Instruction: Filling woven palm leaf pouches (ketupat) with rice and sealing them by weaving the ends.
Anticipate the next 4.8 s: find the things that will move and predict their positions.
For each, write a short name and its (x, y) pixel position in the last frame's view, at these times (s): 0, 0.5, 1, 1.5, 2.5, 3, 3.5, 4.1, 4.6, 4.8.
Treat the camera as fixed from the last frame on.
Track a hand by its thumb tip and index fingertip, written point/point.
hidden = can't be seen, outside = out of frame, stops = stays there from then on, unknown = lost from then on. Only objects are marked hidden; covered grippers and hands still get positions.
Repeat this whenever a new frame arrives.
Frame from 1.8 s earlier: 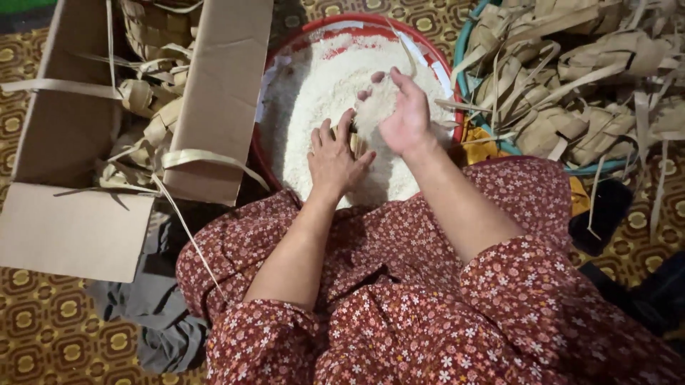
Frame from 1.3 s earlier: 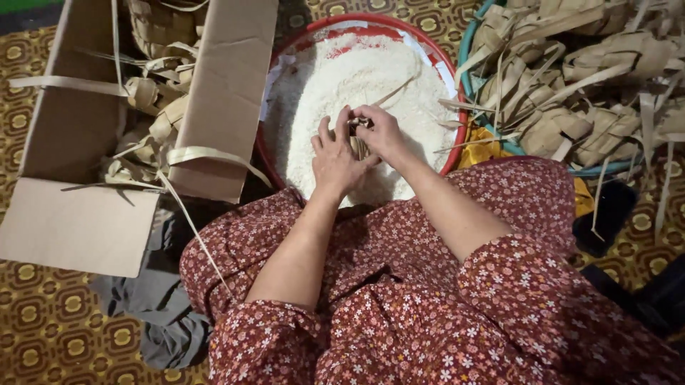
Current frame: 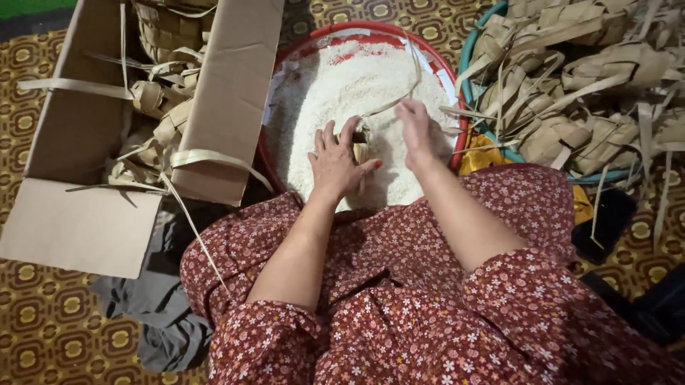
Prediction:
left hand: (380, 164)/(356, 118) (381, 166)/(358, 119) (380, 165)/(358, 118) (380, 167)/(356, 119) (380, 174)/(358, 119) (382, 181)/(360, 119) (383, 180)/(357, 123) (378, 163)/(370, 117) (380, 172)/(369, 120) (379, 172)/(365, 120)
right hand: (392, 110)/(390, 108) (407, 95)/(386, 94) (390, 129)/(393, 131) (405, 87)/(377, 94) (382, 100)/(379, 98) (390, 114)/(388, 120) (366, 130)/(365, 112) (408, 137)/(404, 125) (377, 138)/(381, 128) (388, 113)/(391, 118)

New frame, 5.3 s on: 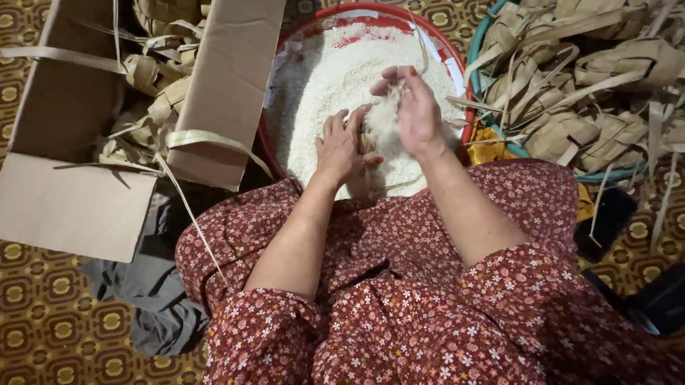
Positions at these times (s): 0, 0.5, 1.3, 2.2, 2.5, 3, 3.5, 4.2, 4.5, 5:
right hand: (405, 73)/(386, 77) (401, 104)/(391, 108) (378, 108)/(383, 117) (394, 103)/(393, 104) (393, 107)/(385, 112) (406, 70)/(382, 82) (384, 109)/(381, 122) (403, 94)/(401, 94) (386, 115)/(381, 120) (406, 82)/(385, 83)

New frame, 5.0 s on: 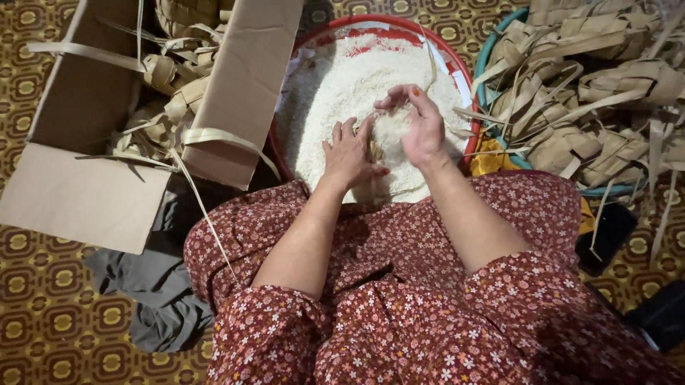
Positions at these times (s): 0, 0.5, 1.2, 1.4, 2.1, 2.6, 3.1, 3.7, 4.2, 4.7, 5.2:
woven palm leaf pouch: (372, 149) (376, 143) (374, 145) (377, 145) (376, 143) (377, 140) (375, 138) (379, 143) (380, 137) (371, 134) (371, 142)
left hand: (386, 174)/(372, 118) (387, 172)/(377, 112) (387, 173)/(375, 113) (389, 173)/(376, 116) (388, 171)/(367, 111) (383, 168)/(369, 111) (386, 166)/(363, 116) (392, 169)/(360, 121) (393, 168)/(363, 110) (384, 156)/(368, 114) (386, 175)/(366, 120)
right hand: (415, 91)/(394, 91) (389, 119)/(393, 122) (412, 101)/(404, 102) (383, 125)/(374, 130) (380, 127)/(378, 109) (393, 112)/(394, 105) (392, 132)/(392, 133) (380, 122)/(384, 123) (384, 114)/(386, 112) (372, 115)/(377, 117) (375, 118)/(377, 117)

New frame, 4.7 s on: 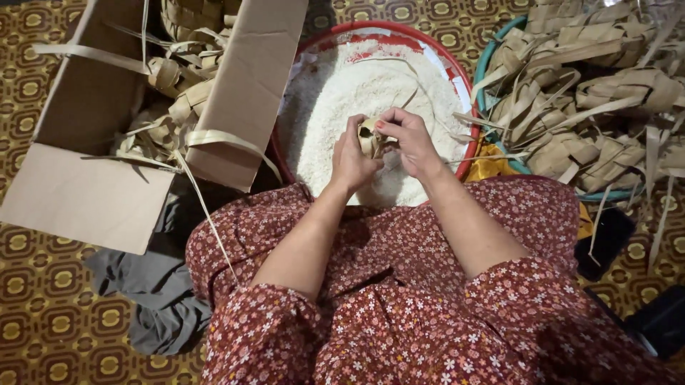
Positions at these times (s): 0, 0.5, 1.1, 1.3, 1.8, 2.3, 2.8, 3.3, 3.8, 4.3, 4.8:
left hand: (383, 161)/(368, 120) (384, 180)/(365, 126) (390, 164)/(370, 112) (386, 166)/(376, 122) (388, 167)/(375, 124) stops
right hand: (371, 121)/(377, 123) (374, 124)/(376, 123) (379, 131)/(385, 120) (385, 127)/(385, 120) (383, 147)/(383, 139) (425, 85)/(406, 93) (403, 184)/(413, 155) (394, 155)/(409, 131) (394, 148)/(405, 132) (417, 184)/(402, 178) (410, 164)/(398, 159)

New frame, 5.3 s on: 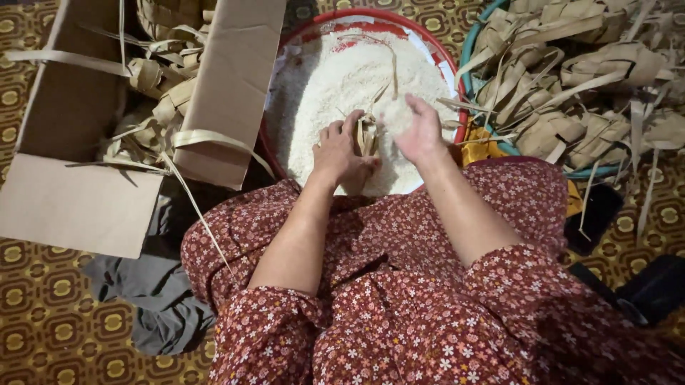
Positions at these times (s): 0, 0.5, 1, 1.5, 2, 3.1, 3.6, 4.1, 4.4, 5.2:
right hand: (403, 98)/(395, 95) (358, 143)/(360, 131) (387, 118)/(390, 111) (404, 99)/(394, 98) (395, 101)/(394, 102) (382, 113)/(382, 109) (352, 136)/(357, 149) (390, 96)/(394, 95) (394, 102)/(384, 108) (372, 100)/(372, 96)

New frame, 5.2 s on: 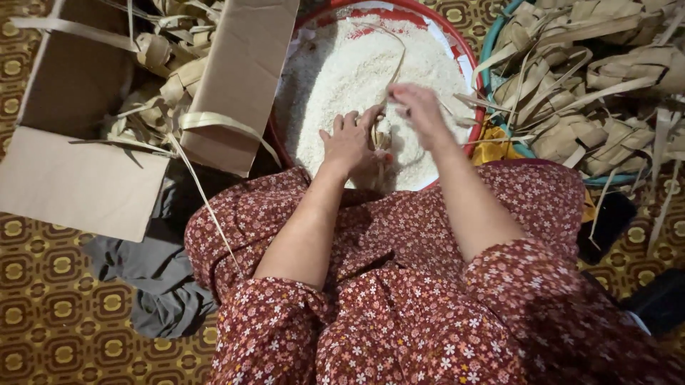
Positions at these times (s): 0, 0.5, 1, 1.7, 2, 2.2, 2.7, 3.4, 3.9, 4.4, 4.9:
woven palm leaf pouch: (380, 135) (381, 133) (372, 131) (368, 111) (370, 111) (372, 111) (396, 113) (379, 111) (384, 112) (394, 124) (382, 116)
left hand: (385, 153)/(379, 108) (390, 151)/(379, 109) (378, 158)/(368, 101) (402, 146)/(354, 90) (396, 138)/(361, 91) (391, 135)/(363, 88) (405, 159)/(359, 71) (408, 135)/(365, 71) (403, 135)/(379, 78) (404, 153)/(390, 71) (401, 144)/(377, 72)
right hand: (389, 93)/(389, 89) (392, 111)/(394, 110) (363, 140)/(376, 142) (361, 123)/(363, 103) (364, 125)/(369, 81) (363, 123)/(366, 76) (413, 89)/(409, 76) (400, 100)/(381, 113) (391, 104)/(377, 115) (394, 91)/(377, 96) (385, 105)/(376, 113)

